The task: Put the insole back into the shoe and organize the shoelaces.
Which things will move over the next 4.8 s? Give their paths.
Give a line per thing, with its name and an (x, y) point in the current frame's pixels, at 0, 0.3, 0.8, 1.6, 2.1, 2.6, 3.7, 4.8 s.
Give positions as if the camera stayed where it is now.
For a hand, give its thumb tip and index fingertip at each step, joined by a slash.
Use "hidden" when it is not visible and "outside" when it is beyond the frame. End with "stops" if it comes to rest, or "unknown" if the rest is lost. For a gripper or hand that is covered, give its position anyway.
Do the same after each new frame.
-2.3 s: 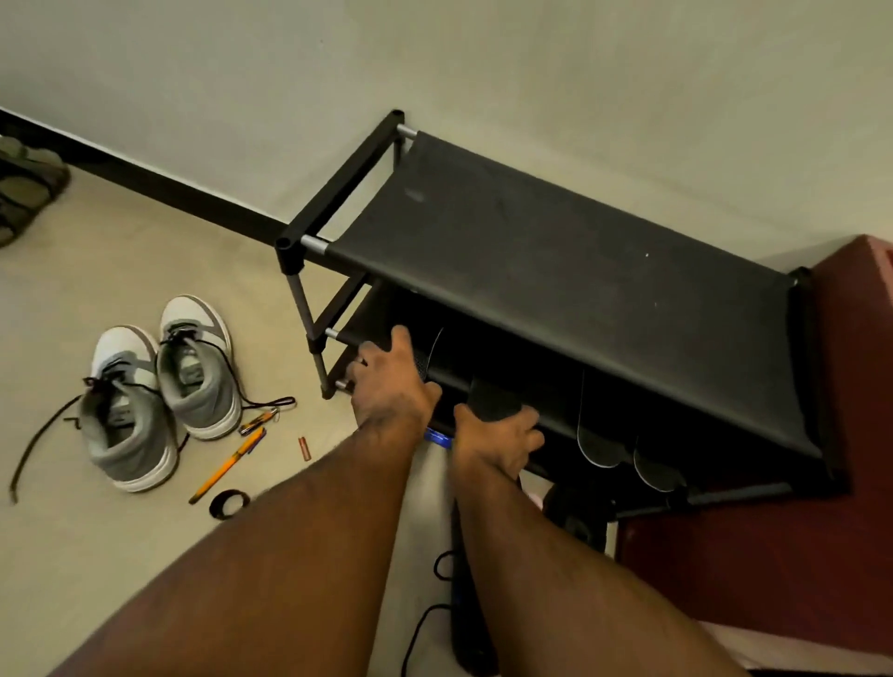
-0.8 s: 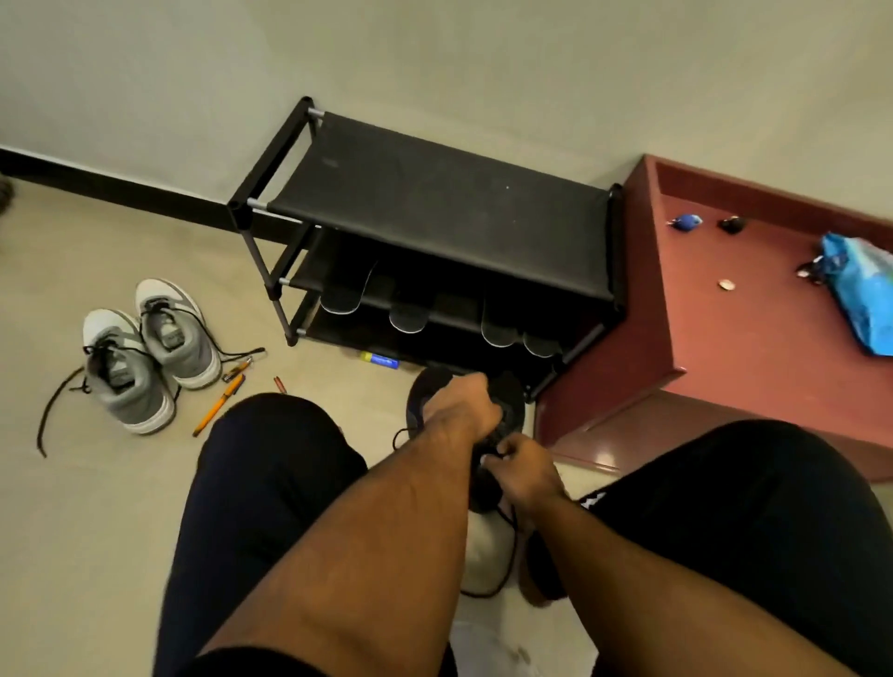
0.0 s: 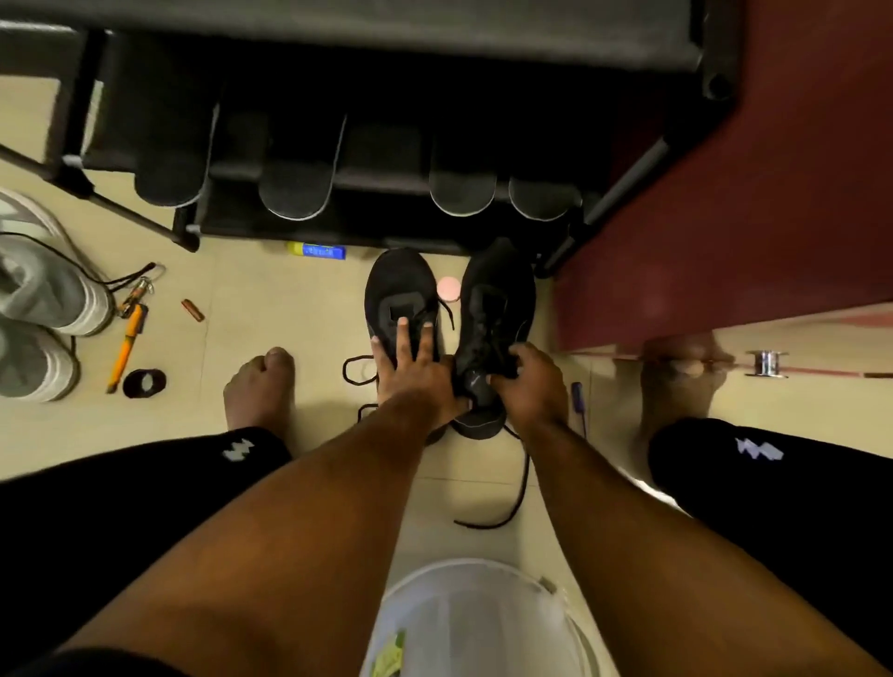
black lace-up sneaker: (491, 335) (485, 355) (490, 360) (487, 370) (473, 372) stops
left hand: (471, 401)/(454, 352) (463, 397)/(430, 377) (469, 344)/(482, 347) (465, 354)/(479, 354) (451, 364)/(464, 363) (462, 368)/(465, 358) (459, 384)/(464, 363) (442, 385)/(447, 356)
right hand: (480, 377)/(502, 349) (491, 385)/(500, 371) (514, 343)/(504, 333) (501, 361)/(493, 357) (491, 363)/(483, 360) (480, 378)/(472, 370) (481, 387)/(477, 388) (483, 378)/(480, 380)

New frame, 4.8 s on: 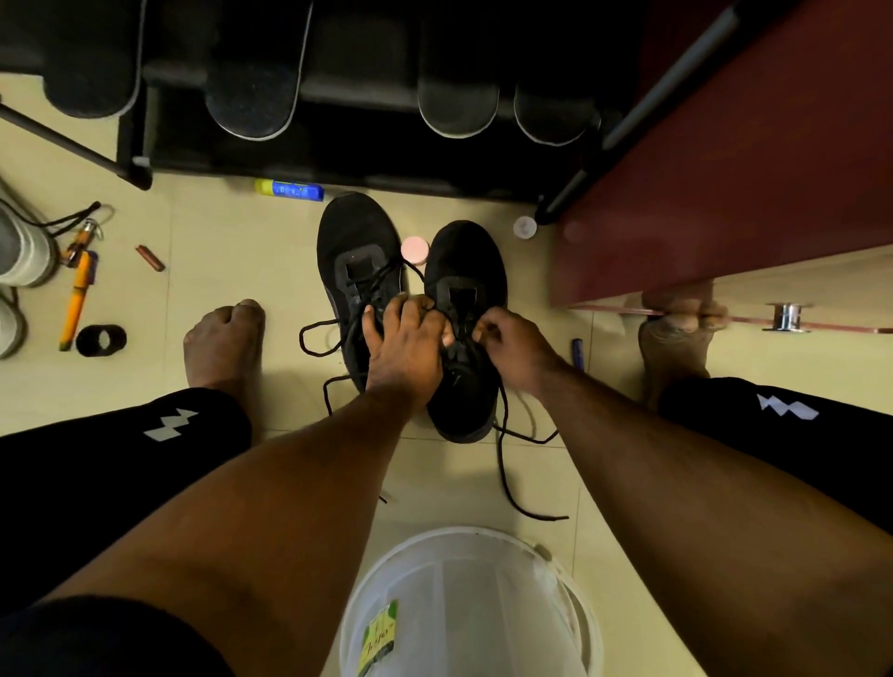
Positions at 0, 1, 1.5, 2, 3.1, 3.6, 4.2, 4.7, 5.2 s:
black lace-up sneaker: (465, 332) (466, 336) (465, 337) (467, 348) (474, 509) (466, 473) (471, 448) (462, 381) (462, 344)
left hand: (433, 341)/(439, 310) (440, 339)/(441, 321) (427, 343)/(432, 332) (443, 322)/(436, 333) outside (474, 41)/(455, 78) (516, 197)/(501, 126) (100, 407)/(50, 386) (405, 388)/(383, 357)
right hand: (478, 333)/(475, 336) (477, 335)/(479, 348) (491, 359)/(477, 353) (503, 363)/(492, 361) outside (465, 93)/(523, 91) (519, 125)/(546, 121) (574, 317)/(555, 303) (485, 402)/(472, 361)

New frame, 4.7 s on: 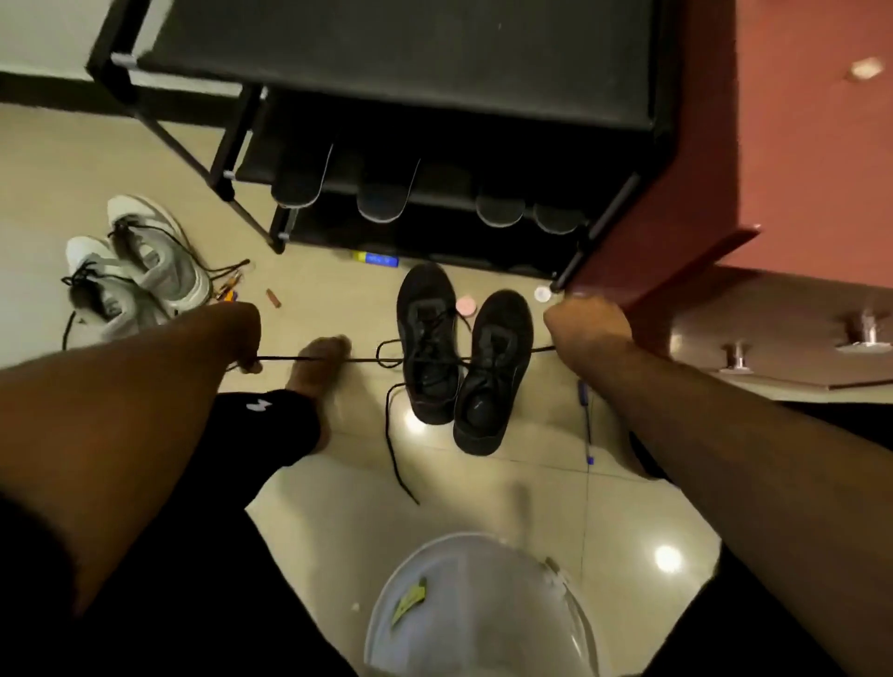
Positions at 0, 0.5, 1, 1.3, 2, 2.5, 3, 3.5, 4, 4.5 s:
black lace-up sneaker: (494, 371) (492, 361) (494, 362) (494, 362) (502, 351) (501, 370) (507, 377) (502, 394) (491, 386) (510, 389)
left hand: (259, 370)/(230, 355) (450, 390)/(435, 368) (404, 352)/(406, 352) (472, 379)/(481, 354) (505, 311)/(501, 327) (477, 352)/(491, 346) (471, 373)/(484, 365) (490, 390)/(489, 381) (466, 386)/(476, 383) (495, 350)/(502, 373)
right hand: (567, 328)/(557, 323) (507, 409)/(499, 379) (557, 366)/(585, 383) (521, 389)/(509, 359) (540, 326)/(537, 332) (518, 342)/(507, 331) (496, 377)/(499, 351) (492, 394)/(504, 384) (484, 378)/(489, 381) (508, 400)/(517, 379)

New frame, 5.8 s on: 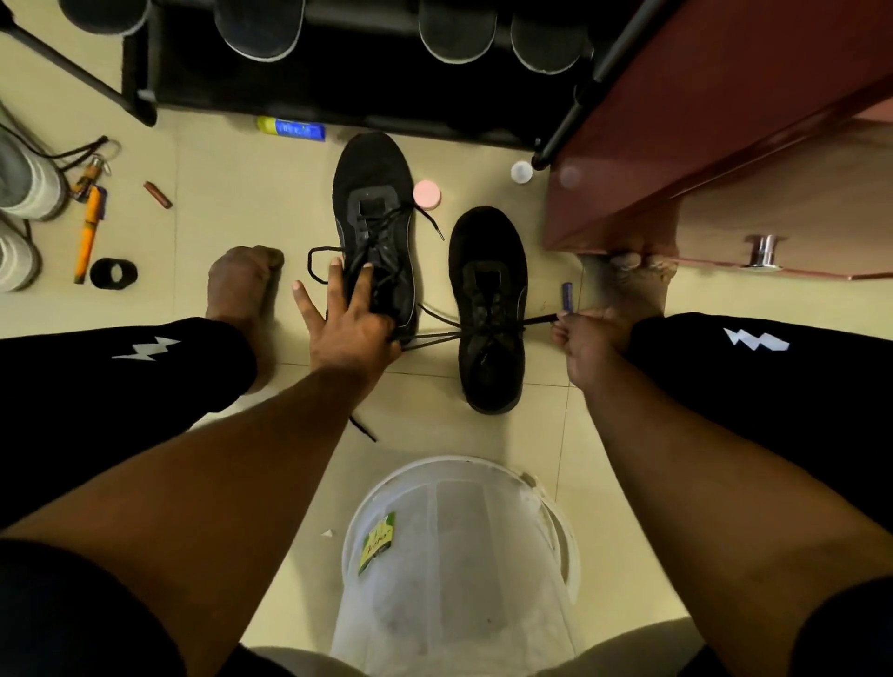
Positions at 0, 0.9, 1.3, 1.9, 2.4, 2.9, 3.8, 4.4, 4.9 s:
black lace-up sneaker: (490, 310) (482, 321) (473, 301) (501, 232) stops
black lace-up sneaker: (375, 237) (375, 237) (375, 237) (380, 239) (375, 309) (377, 338) (370, 341) (381, 333) (379, 332)
left hand: (401, 345)/(390, 332) (468, 370)/(462, 301) (456, 369)/(444, 304) (378, 278)/(371, 220) (347, 330)/(350, 316) (338, 378)/(334, 382) (194, 381)/(160, 367) (348, 340)/(349, 333) (338, 339)/(349, 338)
right hand: (558, 316)/(568, 318) (497, 358)/(495, 327) (508, 328)/(495, 319) (523, 273)/(538, 247) (431, 296)/(423, 273) (394, 345)/(365, 331) (500, 120)/(507, 125) (382, 326)/(378, 331) (374, 315)/(372, 319)

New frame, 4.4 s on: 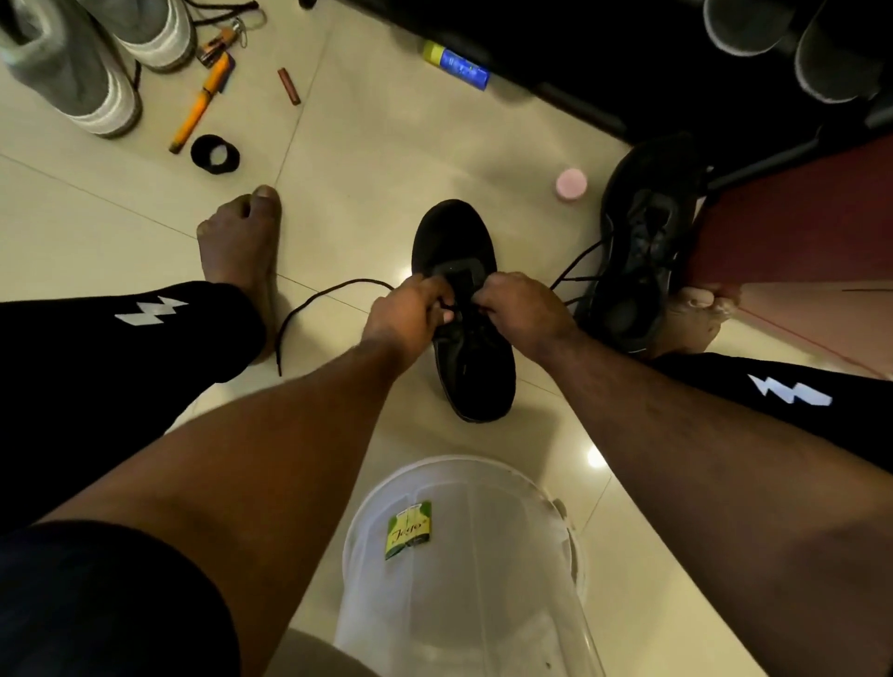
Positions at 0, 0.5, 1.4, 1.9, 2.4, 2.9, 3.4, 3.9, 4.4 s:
left hand: (446, 309)/(450, 303) (436, 305)/(450, 308) (450, 313)/(450, 313) (454, 321)/(451, 319) (457, 318)/(453, 314) (449, 323)/(454, 317) (467, 338)/(463, 337) (439, 315)/(445, 326) (424, 336)/(422, 356)
right hand: (488, 306)/(478, 310) (484, 293)/(480, 296) (486, 311)/(482, 311) (482, 316)/(481, 324) (488, 319)/(479, 322) (484, 330)/(486, 334) (486, 320)/(483, 329) (490, 314)/(484, 315) (524, 324)/(515, 305)

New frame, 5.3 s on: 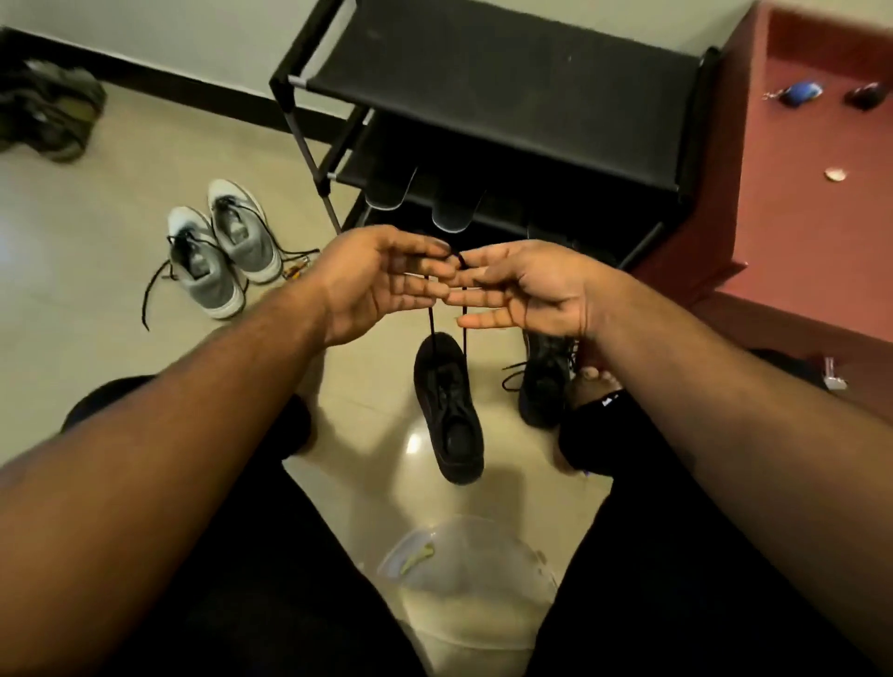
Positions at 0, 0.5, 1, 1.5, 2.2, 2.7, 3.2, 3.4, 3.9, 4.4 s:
black lace-up sneaker: (449, 408) (444, 352) (448, 349) (444, 363) (441, 386) (445, 393) (444, 390) (444, 390) (445, 380) (460, 370)
left hand: (411, 245)/(448, 253) (411, 202)/(425, 207) (449, 243)/(447, 200) (468, 282)/(461, 245) (337, 362)/(325, 341) (409, 369)/(413, 370) (418, 413)/(426, 382) (447, 411)/(436, 407) (437, 351)/(437, 374) (427, 357)/(442, 361)
right hand: (473, 278)/(443, 268) (443, 218)/(434, 203) (455, 226)/(451, 224) (478, 264)/(479, 279) (535, 318)/(532, 309) (470, 373)/(460, 354) (475, 395)/(454, 387) (469, 413)/(465, 402) (475, 355)/(466, 361) (484, 360)/(478, 356)

